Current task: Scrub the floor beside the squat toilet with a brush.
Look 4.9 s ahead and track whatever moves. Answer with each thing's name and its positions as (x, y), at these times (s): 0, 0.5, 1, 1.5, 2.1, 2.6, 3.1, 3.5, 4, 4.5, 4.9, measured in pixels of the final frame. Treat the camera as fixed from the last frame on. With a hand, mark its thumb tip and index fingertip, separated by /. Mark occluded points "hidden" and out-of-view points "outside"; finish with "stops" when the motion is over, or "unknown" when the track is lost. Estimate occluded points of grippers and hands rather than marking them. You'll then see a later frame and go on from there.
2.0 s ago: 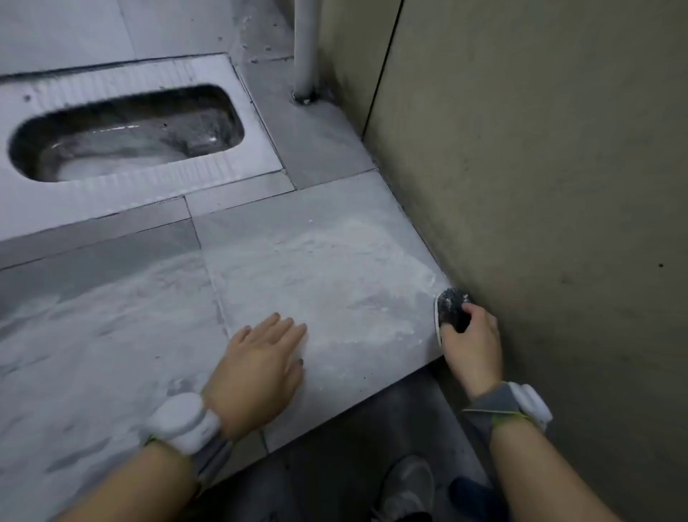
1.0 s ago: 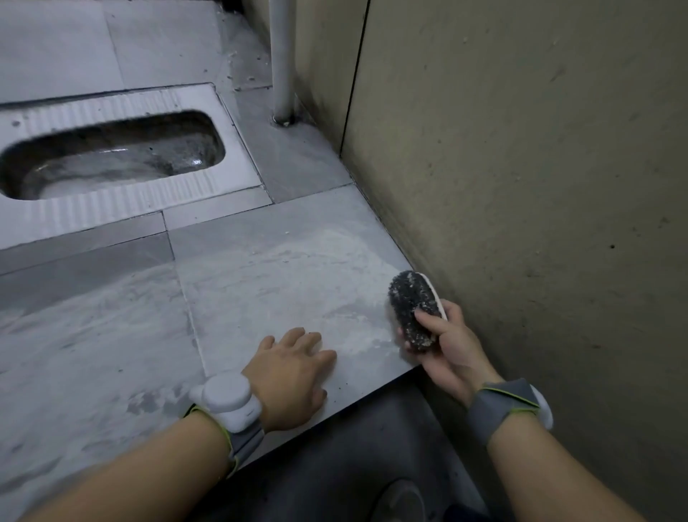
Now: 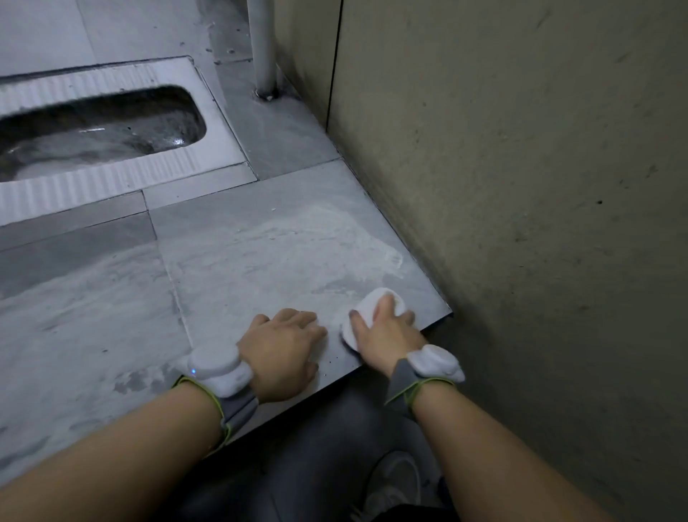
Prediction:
white oval scrub brush with dark bristles: (373, 319) (353, 327) (373, 315) (386, 310) (253, 375) (223, 388) (302, 340) (411, 280) (407, 279) (404, 266) (398, 263)
left hand: (320, 355)/(329, 324) (276, 360)/(293, 337) (269, 363)/(281, 348) (215, 416)/(221, 405) (177, 413)/(202, 391) (78, 445)/(108, 420) (168, 384)/(184, 368) (300, 343)/(299, 303) (290, 343)/(276, 273) stops
right hand: (357, 312)/(388, 305) (358, 343)/(348, 315) (357, 319)/(371, 298) (366, 306)/(388, 291) (231, 395)/(243, 355) (200, 412)/(206, 374) (281, 346)/(291, 316) (390, 289)/(409, 273) (390, 280)/(408, 263) (388, 269)/(411, 252) (383, 264)/(404, 247)

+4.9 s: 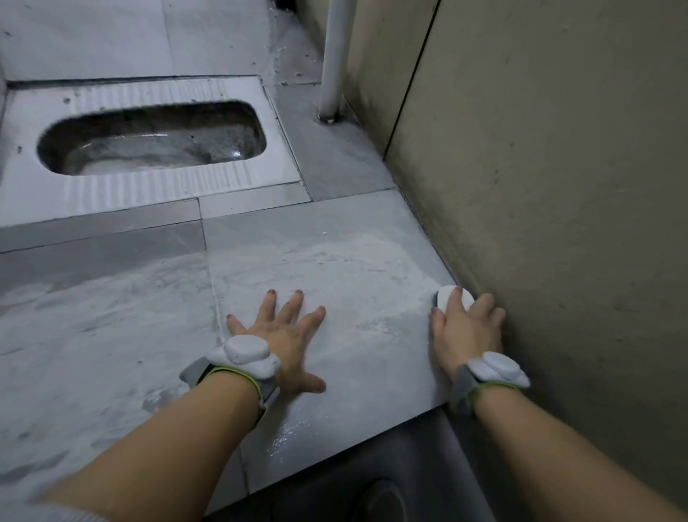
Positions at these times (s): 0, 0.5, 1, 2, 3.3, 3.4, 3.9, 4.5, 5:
white oval scrub brush with dark bristles: (455, 308) (427, 297) (445, 288) (439, 284) (391, 305) (401, 307) (428, 286) (389, 275) (408, 255)
right hand: (439, 307)/(462, 290) (412, 305)/(432, 282) (439, 298)/(447, 280) (432, 298)/(437, 271) (384, 315)/(389, 280) (398, 323)/(396, 288) (424, 299)/(429, 273) (384, 285)/(385, 258) (410, 270)/(407, 249)

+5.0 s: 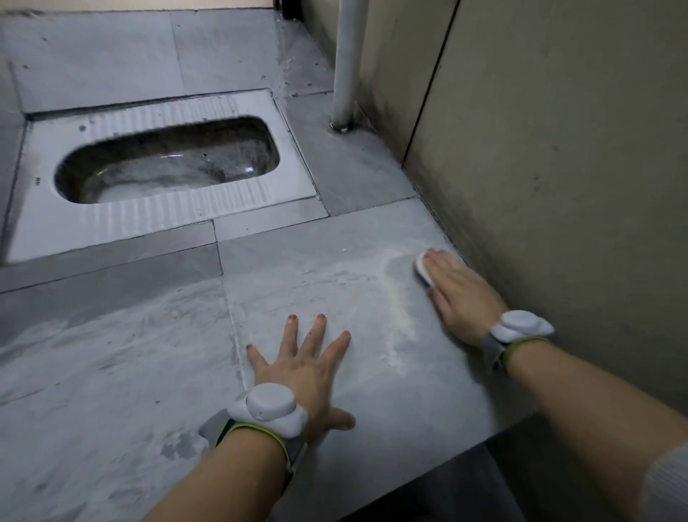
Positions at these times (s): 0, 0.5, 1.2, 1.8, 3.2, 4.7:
white oval scrub brush with dark bristles: (434, 270) (399, 246) (463, 280) (433, 321) (425, 340) (389, 358)
left hand: (359, 417)/(348, 325) (358, 415)/(347, 324) (357, 415)/(347, 325) (278, 431)/(288, 362) (248, 445)/(268, 357) (247, 449)/(267, 360)
right hand: (437, 287)/(432, 263) (394, 256)/(390, 239) (455, 293)/(456, 267) (428, 342)/(419, 314) (424, 360)/(411, 323) (394, 384)/(378, 347)

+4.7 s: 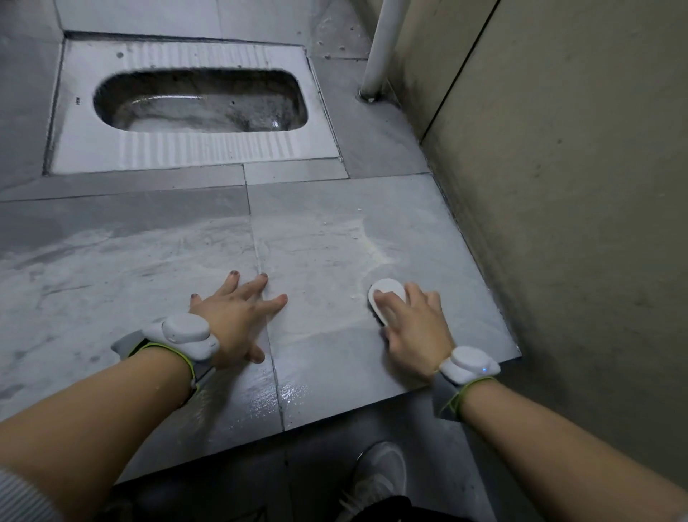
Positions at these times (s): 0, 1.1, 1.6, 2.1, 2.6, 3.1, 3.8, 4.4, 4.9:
white oval scrub brush with dark bristles: (389, 302) (407, 237) (355, 230) (332, 229) (361, 216) (394, 236) (408, 268) (379, 298) (387, 299)
left hand: (264, 355)/(286, 290) (268, 304)/(255, 260) (268, 305)/(252, 260) (268, 306)/(252, 261) (269, 305)/(252, 260) (268, 305)/(252, 260) (264, 297)/(254, 261) (270, 302)/(255, 260) (269, 302)/(254, 261)
right hand: (390, 323)/(381, 292) (392, 241)/(405, 232) (343, 239)/(355, 224) (327, 244)/(330, 221) (358, 230)/(360, 214) (383, 240)/(396, 231) (399, 275)/(412, 262) (366, 311)/(381, 297) (372, 310)/(387, 295)

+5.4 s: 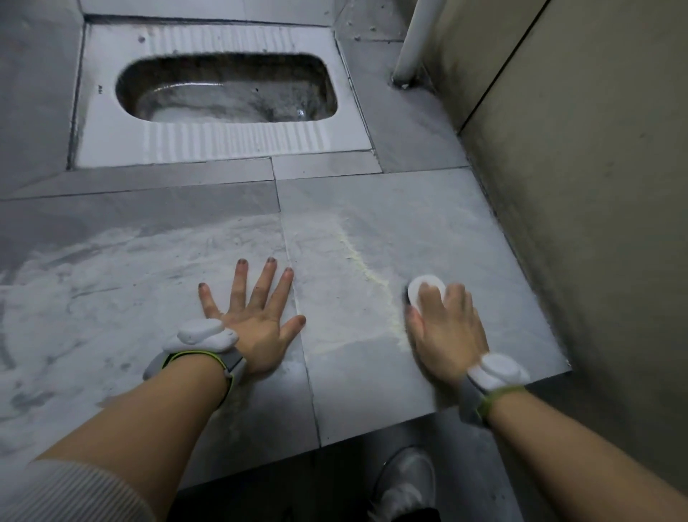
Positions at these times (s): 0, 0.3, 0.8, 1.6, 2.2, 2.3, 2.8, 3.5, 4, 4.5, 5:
white oval scrub brush with dark bristles: (427, 297) (402, 256) (407, 303) (387, 265) (397, 272) (400, 238) (458, 262) (376, 276) (364, 290) (361, 320) (353, 316)
right hand: (412, 310)/(428, 295) (386, 266)/(402, 253) (389, 315)/(408, 300) (371, 272)/(387, 259) (380, 277)/(398, 267) (381, 242)/(399, 234) (441, 263)/(464, 258) (360, 285)/(377, 271) (348, 301)/(366, 286) (343, 333)/(362, 314) (335, 330)/(354, 312)

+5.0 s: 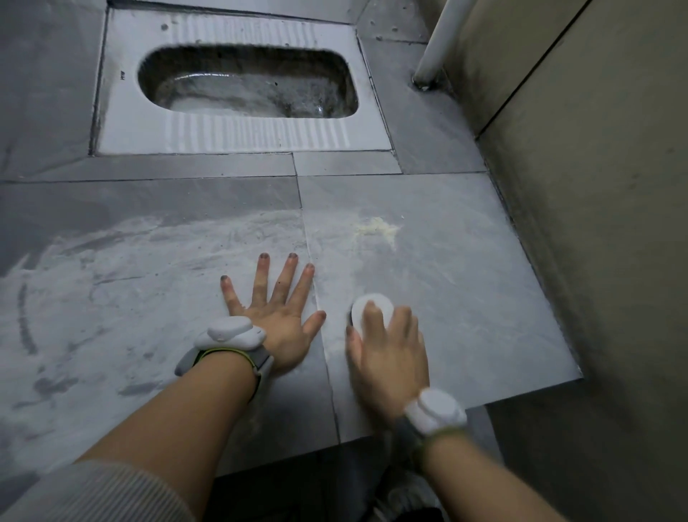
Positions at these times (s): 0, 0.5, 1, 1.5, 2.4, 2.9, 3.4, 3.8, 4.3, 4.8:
white oval scrub brush with dark bristles: (373, 316) (361, 249) (351, 274) (346, 334) (329, 241) (382, 274) (408, 239) (371, 264) (362, 215) (371, 215)
left hand: (321, 305)/(306, 260) (313, 300)/(307, 260) (308, 315)/(289, 257) (308, 327)/(287, 266) (307, 325)/(286, 265) (307, 301)/(290, 257) (300, 289)/(287, 248) (301, 292)/(286, 255) stops
right hand: (355, 329)/(373, 312) (342, 260)/(358, 247) (333, 286)/(349, 273) (326, 350)/(344, 327) (312, 247)/(329, 235) (364, 290)/(381, 272) (392, 242)/(412, 235) (355, 278)/(369, 258) (346, 223)/(361, 209) (355, 221)/(372, 212)

